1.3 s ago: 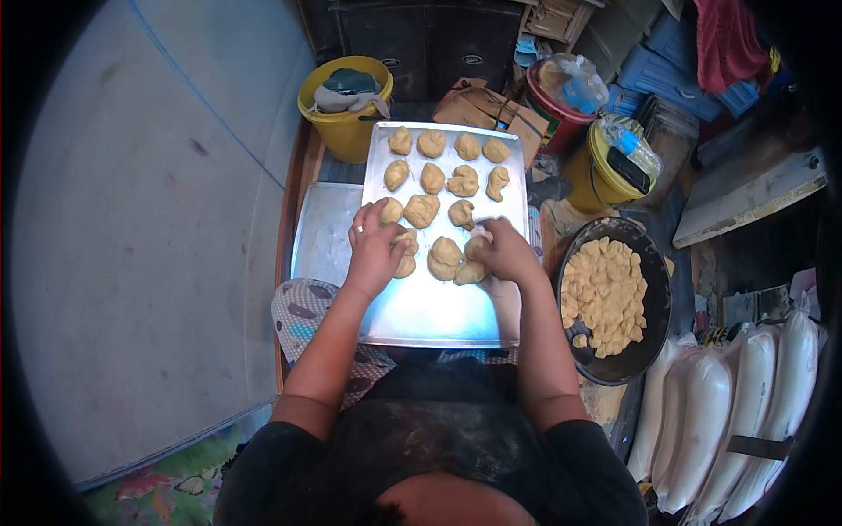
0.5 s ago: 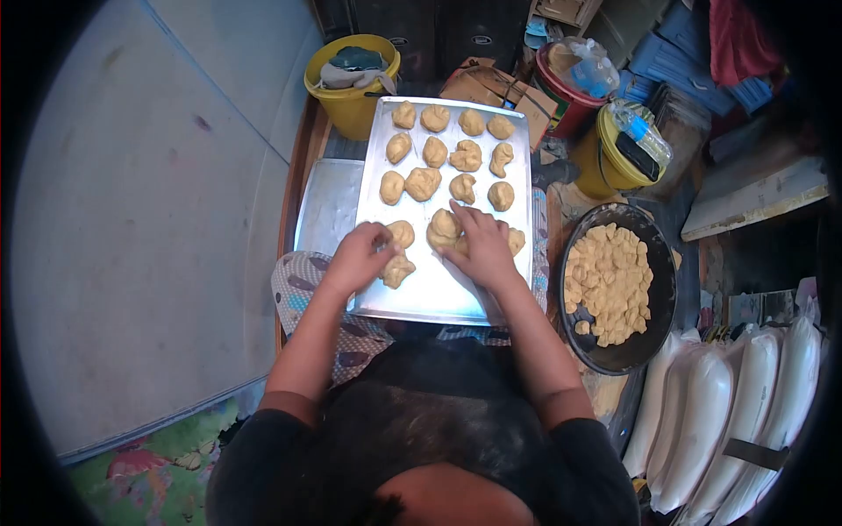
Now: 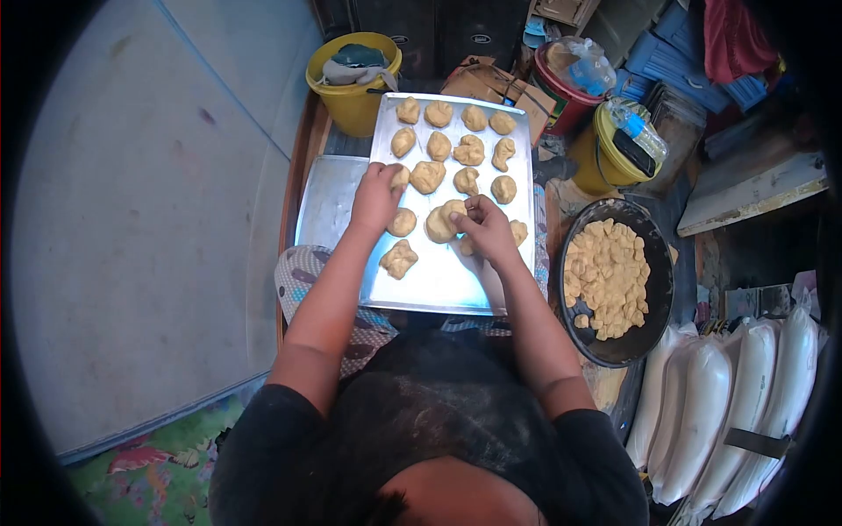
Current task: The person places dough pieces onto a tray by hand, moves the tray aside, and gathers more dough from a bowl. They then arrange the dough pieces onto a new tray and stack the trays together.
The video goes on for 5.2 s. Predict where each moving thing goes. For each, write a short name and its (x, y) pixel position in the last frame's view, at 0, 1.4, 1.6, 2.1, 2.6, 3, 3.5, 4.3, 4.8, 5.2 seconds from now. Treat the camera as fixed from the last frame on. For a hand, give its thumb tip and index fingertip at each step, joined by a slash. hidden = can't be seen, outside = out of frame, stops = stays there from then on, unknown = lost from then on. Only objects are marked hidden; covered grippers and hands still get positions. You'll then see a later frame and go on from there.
dough piece: hidden hidden hidden hidden hidden hidden hidden hidden (584, 272) (513, 267)
left hand: (405, 184)/(399, 166) (466, 226)/(478, 218) (467, 226)/(483, 212) (396, 270)/(393, 251) (420, 183)/(418, 157) (439, 192)/(434, 166) (400, 265)/(401, 244) (533, 320)/(545, 309) (466, 283)/(471, 265) (465, 281)/(472, 263)
right hand: (452, 213)/(461, 205) (527, 220)/(532, 208) (516, 224)/(519, 210) (439, 266)/(448, 253) (456, 199)/(459, 174) (470, 194)/(474, 171) (429, 269)/(435, 248) (559, 299)/(574, 304) (582, 272)/(584, 270) (503, 285)/(509, 264)

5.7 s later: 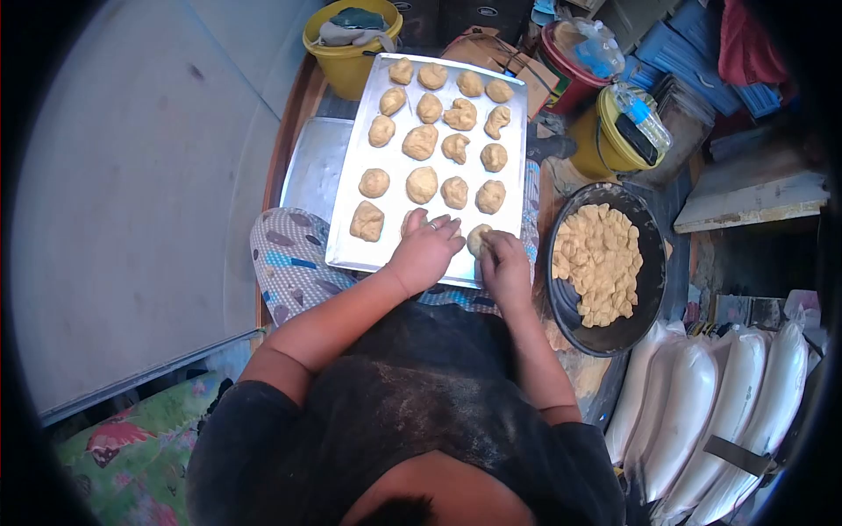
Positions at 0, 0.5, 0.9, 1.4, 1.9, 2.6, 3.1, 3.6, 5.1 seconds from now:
metal baking tray: (432, 168) (432, 168) (432, 168) (427, 162) (420, 155) (416, 145) (410, 150) (484, 142) hidden
metal baking tray: (313, 164) (313, 164) (313, 164) (334, 181) (350, 187) (347, 164) (283, 132) (325, 124) (425, 168)
dough piece: (367, 221) (360, 214) hidden hidden hidden hidden (356, 205) hidden hidden
left hand: (449, 249)/(458, 237) (412, 234)/(416, 214) (381, 220)/(380, 198) (331, 234)/(326, 231) (346, 246)/(332, 254) (332, 203)/(337, 210) (257, 142)/(266, 145) (274, 235)/(269, 208) (359, 224)/(351, 189)
right hand: (487, 248)/(489, 231) (446, 252)/(452, 225) (445, 239)/(455, 212) (342, 215)/(335, 183) (349, 225)/(348, 191) (351, 225)/(348, 192) (355, 215)/(356, 175) (448, 152)/(439, 137) (402, 159)/(431, 122)

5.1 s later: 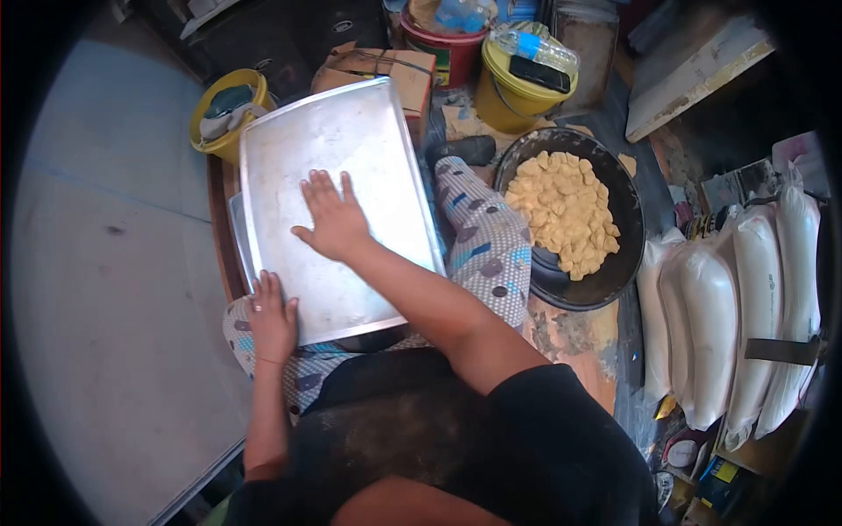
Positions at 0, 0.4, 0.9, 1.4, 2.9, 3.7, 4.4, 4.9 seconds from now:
clump of dough pieces: hidden hidden (529, 224) (517, 227) (407, 118) (357, 188) (319, 221) (319, 221)
dough piece: hidden hidden hidden hidden hidden (322, 159) (275, 178) (256, 193)
left hand: (291, 299)/(270, 271) (453, 181)/(453, 142) (532, 209)/(521, 202) (522, 200)/(516, 183) (409, 135)/(366, 94) (324, 157)/(317, 153) (285, 186)/(275, 161) (257, 200)/(249, 191)
right hand: (294, 227)/(305, 177) (547, 194)/(568, 188) (529, 228)/(552, 227) (517, 237)/(524, 226) (400, 102)/(386, 104) (518, 219)/(546, 214) (570, 211)/(565, 207) (341, 289)/(331, 272)

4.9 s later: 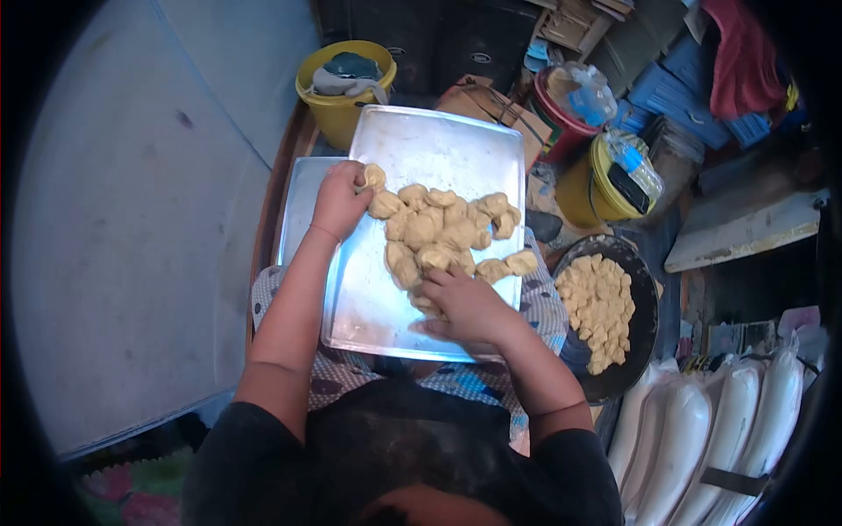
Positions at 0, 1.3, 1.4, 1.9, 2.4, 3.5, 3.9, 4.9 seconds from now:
dough piece: (371, 178) (379, 124) (388, 127) stops
dough piece: hidden (493, 202) (498, 202) (491, 142) (493, 149) stops
dough piece: (384, 204) (384, 204) (384, 204) (384, 204) (383, 199) (380, 161) stops
dough piece: hidden hidden hidden hidden hidden hidden (508, 223) (488, 235)
left hand: (366, 184)/(362, 170) (424, 136)/(432, 124) (437, 132)/(447, 117) (456, 142)/(467, 130) (382, 201)/(384, 187) (451, 182)/(461, 168) (416, 226)/(418, 193) (420, 224)/(428, 204)
right hand: (428, 314)/(423, 294) (492, 194)/(482, 172) (502, 210)/(487, 192) (488, 148)/(492, 131) (466, 210)/(458, 198) (489, 180)/(504, 167) (506, 224)/(509, 208) (492, 235)/(503, 212)

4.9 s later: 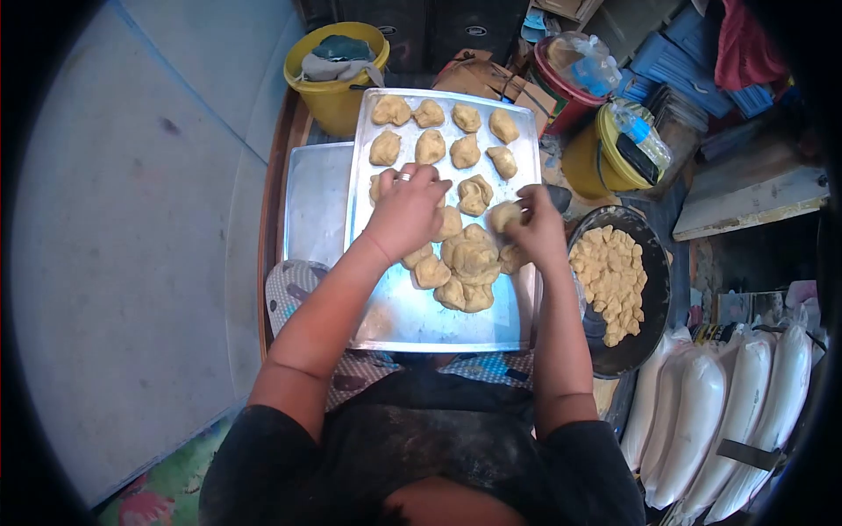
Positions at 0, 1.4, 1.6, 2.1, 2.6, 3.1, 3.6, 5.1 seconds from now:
dough piece: hidden hidden (414, 250) (414, 250) (414, 250) (396, 243) (378, 236) (377, 240)
left hand: (436, 211)/(442, 189) (426, 203)/(428, 184) (402, 190)/(400, 166) (409, 145)/(406, 126) (422, 120)/(423, 104) (434, 214)/(430, 187) (386, 245)/(379, 226) (400, 284)/(397, 263)
right hand: (511, 218)/(521, 192) (475, 210)/(474, 183) (509, 205)/(517, 179) (502, 183)/(511, 163) (465, 128)/(470, 104) (507, 189)/(526, 169) (477, 261)/(479, 236) (502, 230)/(502, 208)

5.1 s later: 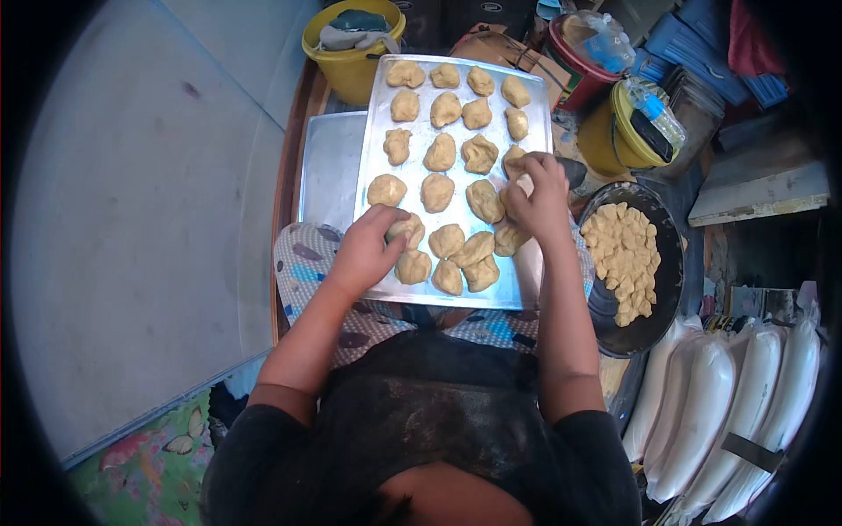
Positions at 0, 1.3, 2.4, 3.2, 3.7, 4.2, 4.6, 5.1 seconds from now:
dough piece: (407, 231) (382, 235) (382, 235) (382, 235) (385, 235) (388, 235) (391, 243) (391, 243)
dough piece: (480, 272) (508, 274) (593, 298) stops
left hand: (407, 231)/(405, 211) (429, 299)/(436, 283) (436, 259)/(444, 232) (485, 214)/(495, 194) (441, 206)/(438, 185) (384, 243)/(375, 230) (388, 196)/(375, 186) (395, 153)/(384, 129)
right hand: (510, 184)/(510, 163) (512, 292)/(517, 271) (488, 261)/(480, 233) (512, 211)/(520, 190) (490, 227)/(498, 202) (450, 264)/(446, 233) (437, 270)/(427, 238) (489, 162)/(493, 127)

